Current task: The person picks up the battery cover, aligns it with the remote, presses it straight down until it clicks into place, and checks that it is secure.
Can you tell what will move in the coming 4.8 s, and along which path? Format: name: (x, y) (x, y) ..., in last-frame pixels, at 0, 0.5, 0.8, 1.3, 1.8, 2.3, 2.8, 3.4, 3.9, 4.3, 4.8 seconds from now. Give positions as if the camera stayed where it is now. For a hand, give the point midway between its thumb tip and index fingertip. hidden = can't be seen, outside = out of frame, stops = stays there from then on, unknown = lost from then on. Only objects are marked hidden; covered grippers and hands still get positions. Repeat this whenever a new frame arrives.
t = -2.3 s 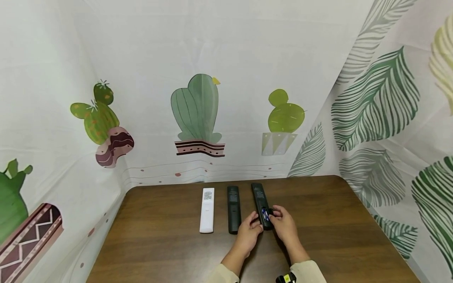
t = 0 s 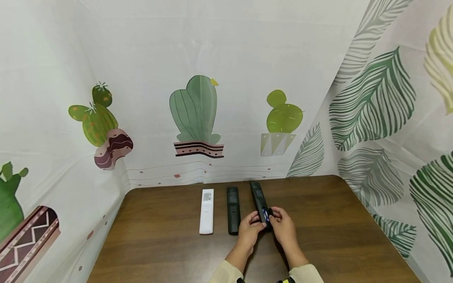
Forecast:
black remote control: (260, 204) (260, 204) (258, 204) (256, 204) (251, 202) (248, 203) (245, 203) (242, 204) stops
black battery cover: (270, 211) (270, 212) (269, 211) (267, 211) (262, 211) (258, 213) (256, 212) (253, 212) stops
left hand: (264, 218) (263, 219) (261, 218) (259, 219) (253, 219) (250, 220) (247, 219) (243, 220) stops
right hand: (273, 213) (272, 213) (271, 212) (269, 212) (265, 213) (262, 214) (259, 214) (255, 214) stops

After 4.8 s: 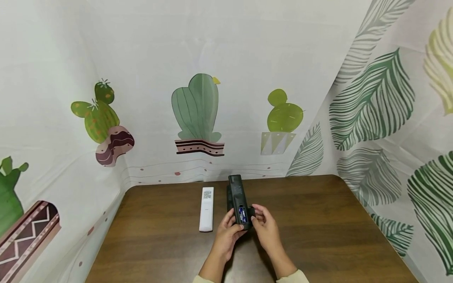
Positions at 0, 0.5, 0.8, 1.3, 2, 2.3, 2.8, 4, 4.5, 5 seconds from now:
right hand: (255, 212) (256, 209) (257, 206) (250, 208) (247, 210) (246, 210) stops

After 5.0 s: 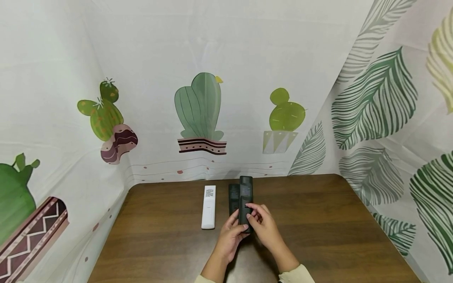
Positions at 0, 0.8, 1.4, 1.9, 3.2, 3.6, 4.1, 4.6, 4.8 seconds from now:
right hand: (248, 211) (254, 206) (253, 204) (253, 204) (251, 209) stops

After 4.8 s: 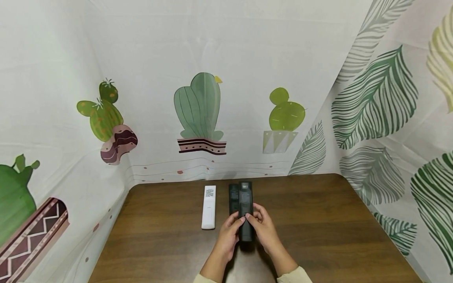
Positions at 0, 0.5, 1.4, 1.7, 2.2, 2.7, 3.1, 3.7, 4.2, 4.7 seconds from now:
black remote control: (246, 210) (247, 210) (250, 208) (252, 207) (255, 206) (257, 204) stops
black battery cover: (246, 220) (247, 220) (250, 218) (252, 217) (254, 215) (257, 213) (259, 212) stops
left hand: (246, 215) (246, 215) (247, 217) (248, 219) (251, 221) (253, 223) (255, 224) (259, 227) (261, 226) (263, 227)

